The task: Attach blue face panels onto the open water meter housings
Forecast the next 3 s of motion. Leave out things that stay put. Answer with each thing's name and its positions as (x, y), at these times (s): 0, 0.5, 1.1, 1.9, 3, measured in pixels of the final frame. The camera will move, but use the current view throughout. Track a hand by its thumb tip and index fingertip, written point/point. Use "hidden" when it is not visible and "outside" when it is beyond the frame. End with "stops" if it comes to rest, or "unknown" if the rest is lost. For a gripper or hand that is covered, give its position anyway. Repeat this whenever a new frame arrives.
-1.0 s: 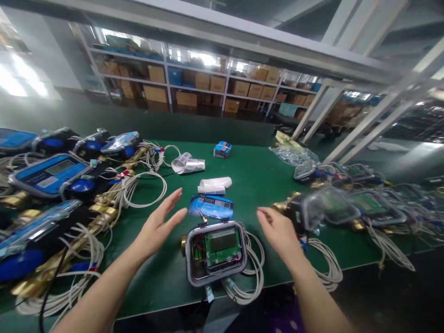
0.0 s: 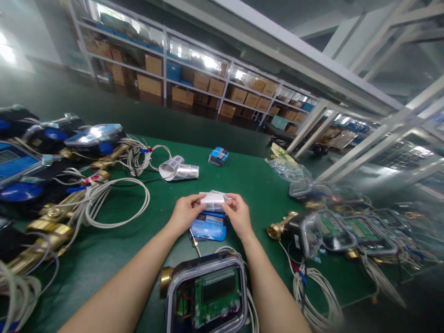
white label backing strip: (214, 200) (214, 200) (214, 199) (211, 198) (223, 196)
curled roll of silver labels: (178, 169) (178, 169) (178, 169) (178, 169) (216, 166)
left hand: (205, 204)/(206, 196) (206, 204)/(207, 197) (205, 202)/(204, 198) (204, 198)/(203, 196) (218, 170)/(215, 164)
right hand: (222, 203)/(221, 198) (218, 207)/(218, 206) (221, 204)/(217, 201) (221, 203)/(217, 205) (252, 197)/(245, 197)

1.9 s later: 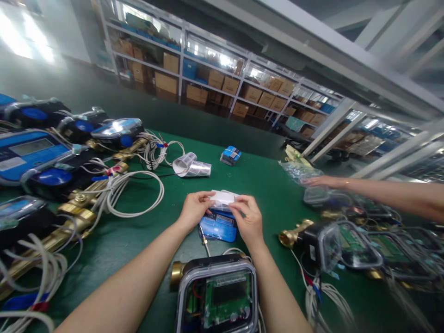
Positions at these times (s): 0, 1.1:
white label backing strip: (223, 198) (237, 197)
curled roll of silver labels: (191, 166) (229, 166)
left hand: (216, 197)/(215, 196) (231, 170)/(227, 164)
right hand: (234, 205)/(229, 206) (266, 201)/(259, 200)

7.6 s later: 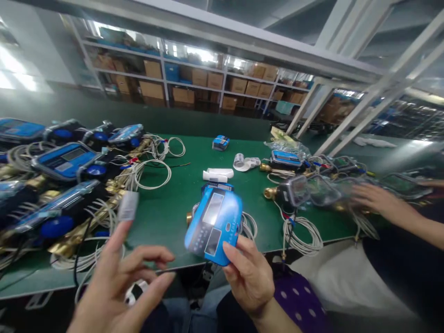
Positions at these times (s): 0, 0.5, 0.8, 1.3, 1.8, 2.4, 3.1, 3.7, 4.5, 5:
blue face panel: (214, 225) (201, 220) (207, 234) (206, 232) (202, 261) (216, 237) (209, 233) stops
small barcode sticker: (128, 205) (142, 189) (155, 191) (155, 194) (147, 230) (167, 234) (193, 239) stops
left hand: (172, 260)/(142, 219) (179, 231)/(144, 197) (181, 237)/(155, 199) (178, 239)/(152, 205) (171, 266)/(145, 228) (169, 235)/(189, 244) stops
right hand: (231, 263)/(225, 244) (229, 248)/(236, 219) (232, 223)/(228, 217) (230, 230)/(230, 234) (227, 253)/(227, 256) (239, 232)/(241, 233) (232, 229)/(233, 231) stops

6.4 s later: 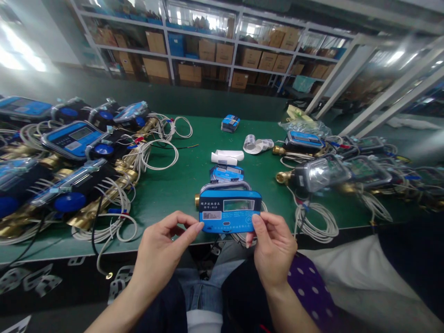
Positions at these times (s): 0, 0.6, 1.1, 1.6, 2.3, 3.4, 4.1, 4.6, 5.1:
water meter with clear lid, brass pipe and cables: (225, 188) (225, 188) (225, 188) (227, 204) (223, 208) stops
blue face panel: (230, 212) (245, 205) (232, 205) (229, 206) (224, 208) stops
left hand: (202, 223)/(197, 229) (213, 218)/(212, 225) (211, 223)/(207, 231) (209, 220)/(207, 226) (202, 217)/(200, 220) (201, 217)/(199, 220) (202, 218)/(197, 222) stops
right hand: (254, 215)/(255, 218) (260, 210)/(263, 214) (259, 207)/(263, 205) (254, 210)/(254, 216) (247, 217)/(248, 226) (247, 216)/(247, 223) (250, 213)/(248, 222) stops

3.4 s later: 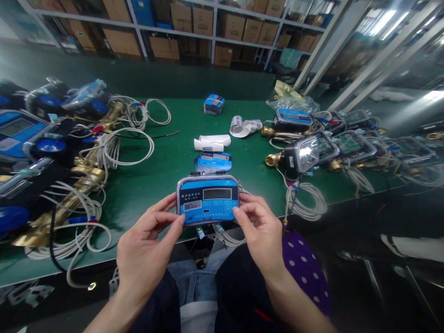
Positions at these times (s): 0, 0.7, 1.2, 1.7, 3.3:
left hand: (183, 215)/(182, 218) (184, 216)/(180, 220) (184, 216)/(180, 220) (183, 216)/(179, 220) (208, 198)/(193, 169)
right hand: (236, 207)/(236, 215) (239, 203)/(237, 213) (238, 203)/(237, 215) (238, 203)/(238, 214) (228, 204)/(229, 194)

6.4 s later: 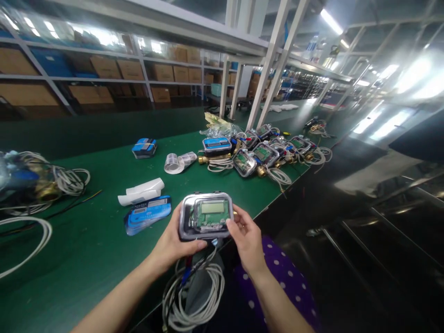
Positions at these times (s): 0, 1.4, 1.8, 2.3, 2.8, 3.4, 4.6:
water meter with clear lid, brass pipe and cables: (206, 216) (123, 290) (138, 260) (143, 261) stops
blue face panel: (148, 216) (148, 216) (148, 216) (148, 216) (145, 214) (147, 213) (52, 306)
left hand: (204, 237)/(188, 199) outside/(53, 292) (115, 304)/(83, 261) (68, 291)/(83, 258) (56, 296)/(72, 275) (65, 272)/(88, 256) outside
right hand: (226, 218)/(229, 204) (164, 270)/(166, 247) (170, 238)/(168, 230) (149, 215)/(152, 200) (154, 217)/(149, 207) (160, 211)/(152, 207) (98, 320)/(73, 303)

